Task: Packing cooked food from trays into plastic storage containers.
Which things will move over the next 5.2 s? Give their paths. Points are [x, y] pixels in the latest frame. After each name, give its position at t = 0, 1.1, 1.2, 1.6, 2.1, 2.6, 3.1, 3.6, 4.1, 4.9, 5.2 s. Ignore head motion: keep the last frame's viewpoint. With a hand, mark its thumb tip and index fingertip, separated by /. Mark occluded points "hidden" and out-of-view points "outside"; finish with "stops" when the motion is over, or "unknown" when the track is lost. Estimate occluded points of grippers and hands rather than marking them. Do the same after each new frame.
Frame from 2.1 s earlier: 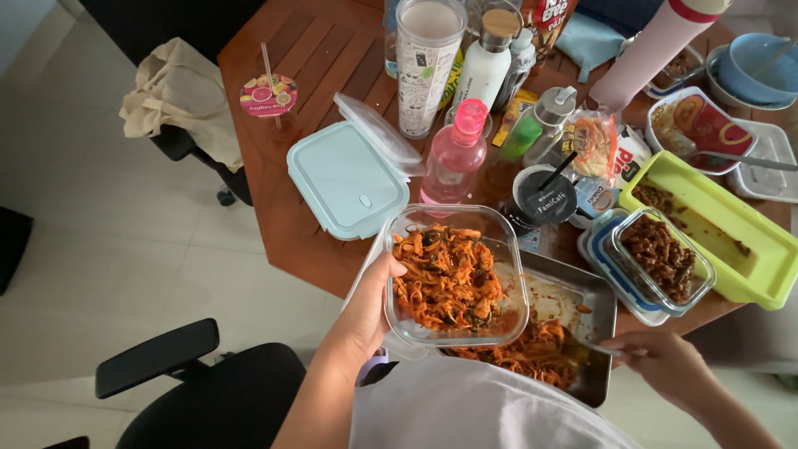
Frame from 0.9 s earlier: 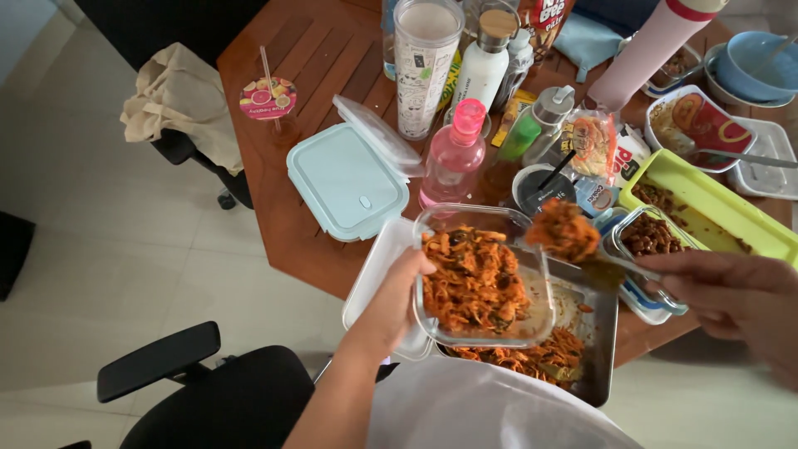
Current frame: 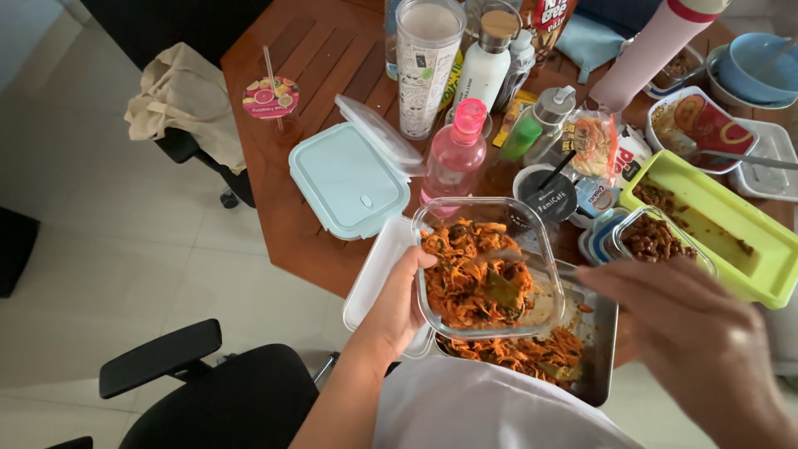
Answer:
square glass container of orange shredded food: [487, 267] [488, 263] [486, 262] [486, 263] [480, 255] [467, 252] [413, 262] [417, 262] [424, 259] [435, 255] [438, 253]
metal serving spoon: [530, 262] [535, 264] [534, 257] [533, 265] [523, 255] [569, 209] [576, 289] [535, 316] [545, 322] [611, 371] [597, 380]
left hand: [427, 255]/[453, 250] [425, 257]/[450, 242] [422, 257]/[446, 241] [423, 286]/[442, 256] [417, 275]/[438, 241] [407, 273]/[421, 230] [361, 287]/[384, 265] [361, 287]/[384, 263] [368, 281]/[389, 254] [378, 272]/[399, 248] [381, 268]/[401, 245]
right hand: [631, 327]/[595, 273] [646, 297]/[602, 264] [649, 287]/[609, 261] [642, 305]/[603, 262] [615, 325]/[589, 257] [644, 248]/[629, 224] [614, 302]/[602, 288] [582, 333]/[562, 317] [600, 349]/[580, 328] [656, 403]/[642, 384] [633, 406]/[624, 387]

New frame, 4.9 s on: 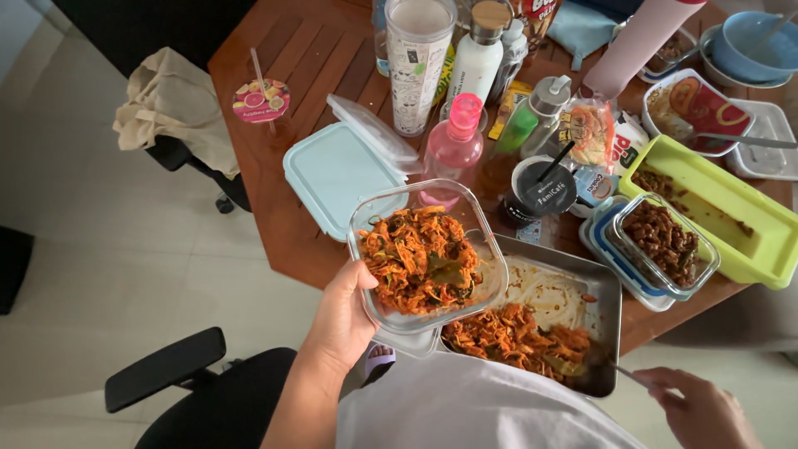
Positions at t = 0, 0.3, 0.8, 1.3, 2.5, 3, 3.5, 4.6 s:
square glass container of orange shredded food: [428, 254] [430, 252] [431, 248] [448, 255] [500, 259] [498, 259] [491, 260] [424, 255]
metal serving spoon: [610, 362] [597, 371] [569, 356] [572, 327] [562, 243] [561, 248] [554, 243] [513, 312]
left hand: [371, 274]/[391, 249] [373, 270]/[394, 246] [374, 267]/[396, 237] [391, 270]/[411, 223] [436, 267]/[459, 231] [434, 267]/[458, 233] [426, 269]/[452, 229] [362, 273]/[386, 241]
right hand: [656, 392]/[641, 373] [633, 396]/[623, 377] [605, 368]/[593, 359] [617, 351]/[602, 340] [671, 287]/[625, 249] [687, 308]/[627, 259] [655, 290]/[618, 252] [551, 324]/[516, 302]

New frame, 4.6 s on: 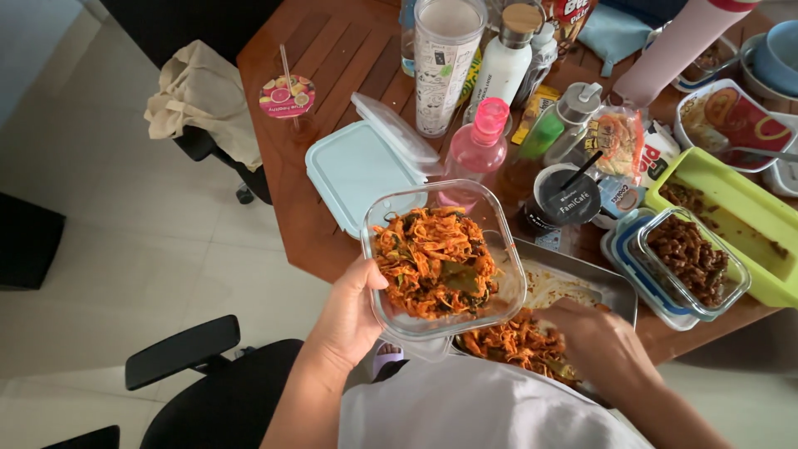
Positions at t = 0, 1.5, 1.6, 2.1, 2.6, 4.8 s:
square glass container of orange shredded food: [443, 258] [447, 258] [448, 258] [455, 260] [449, 256] [491, 229]
left hand: [379, 274]/[405, 242] [383, 274]/[408, 237] [384, 274]/[409, 235] [391, 274]/[416, 235] [385, 273]/[409, 238] [420, 220]/[443, 213]
right hand: [569, 336]/[533, 310] [556, 301]/[544, 297] [566, 307]/[554, 302] [558, 328]/[543, 322] [548, 329]/[537, 324] unknown

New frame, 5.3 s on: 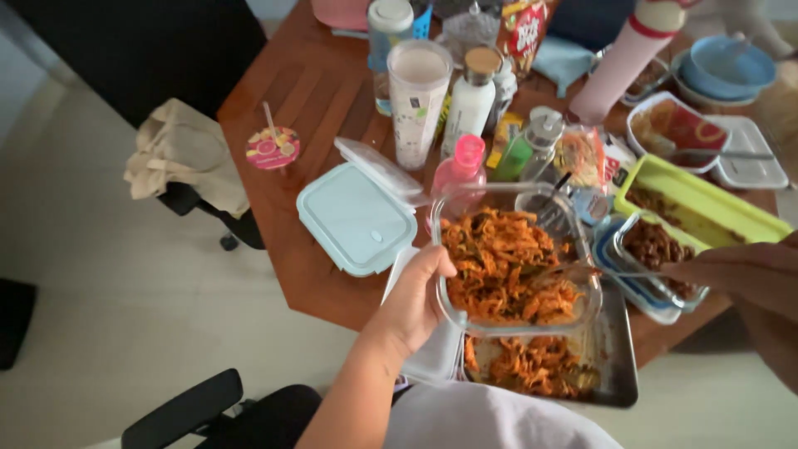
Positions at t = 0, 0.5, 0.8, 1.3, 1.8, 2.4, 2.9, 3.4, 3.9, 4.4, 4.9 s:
square glass container of orange shredded food: [515, 258] [499, 261] [501, 267] [509, 267] [515, 259] [503, 261] [505, 269] [517, 282] [526, 287] [531, 292] [546, 301]
metal serving spoon: hidden [622, 260] [602, 316] [573, 342] [570, 345] [552, 347] [567, 331] [616, 293] [664, 244] [634, 264] [565, 277]
left hand: [446, 263]/[451, 261] [445, 291]/[456, 256] [450, 298]/[455, 261] [458, 294]/[465, 262] [462, 282]/[471, 253] [451, 285]/[459, 254] [452, 295]/[460, 272] [464, 303]/[476, 280] [475, 308]/[487, 279] [478, 310]/[486, 284] [489, 315]/[497, 278]

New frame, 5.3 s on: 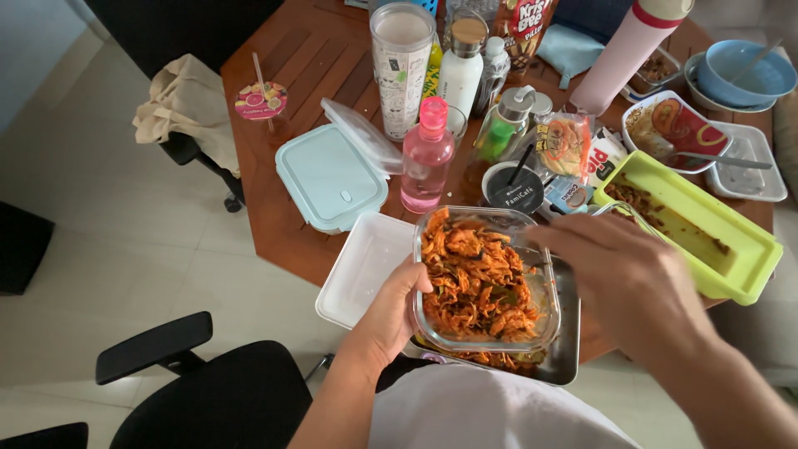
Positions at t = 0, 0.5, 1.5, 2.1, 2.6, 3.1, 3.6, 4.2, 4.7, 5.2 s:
square glass container of orange shredded food: [485, 278] [486, 276] [462, 269] [464, 270] [450, 265] [428, 251] [418, 251] [432, 248] [457, 254] [472, 255]
metal serving spoon: [505, 234] [506, 233] [574, 364] [545, 360] [536, 337] [502, 288] [491, 289] [510, 287] [543, 299] [543, 299]
left hand: [427, 282]/[451, 247] [425, 279]/[450, 254] [404, 277]/[425, 256] [405, 279]/[426, 259] [392, 277]/[413, 252] [368, 270]/[387, 245] [359, 270]/[380, 248] [373, 266]/[393, 238] [395, 268]/[416, 247] [402, 256]/[428, 246]
right hand: [579, 271]/[537, 232] [578, 282]/[547, 240] [625, 349]/[606, 346] [583, 365]/[573, 357] [568, 349]/[556, 337] [534, 298]/[513, 277] [537, 299]/[505, 280] [549, 311]/[524, 284] [565, 312]/[570, 302] [579, 284]/[577, 280]

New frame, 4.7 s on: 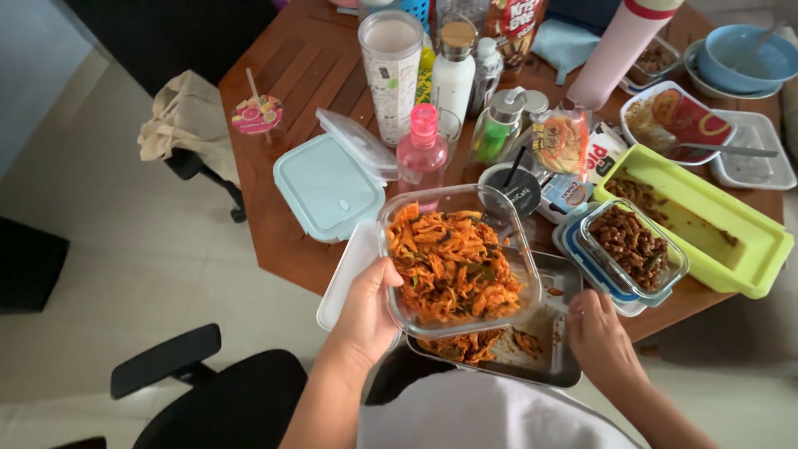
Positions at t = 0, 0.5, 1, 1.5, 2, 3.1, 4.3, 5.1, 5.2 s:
square glass container of orange shredded food: [459, 259] [473, 260] [484, 267] [612, 249] [763, 231] outside [771, 129] [758, 110] [759, 108]
blue bowl with spoon and saucer: [746, 59] [746, 59] [746, 59] [746, 59] [746, 59] [746, 59] [746, 59] [649, 98] [654, 86]
left hand: [397, 275]/[418, 254] [403, 263]/[430, 252] [410, 270]/[448, 253] [546, 253]/[563, 238] [726, 227]/[730, 214] [795, 133]/[761, 141] [760, 115]/[717, 128] [729, 110]/[693, 122] [731, 106]/[696, 120]
right hand: [573, 314]/[577, 304] [585, 286]/[583, 282] [616, 275]/[562, 275] [711, 233]/[635, 235] outside/[782, 231] outside outside/[762, 135] [664, 136]/[658, 133] [672, 118]/[665, 112]

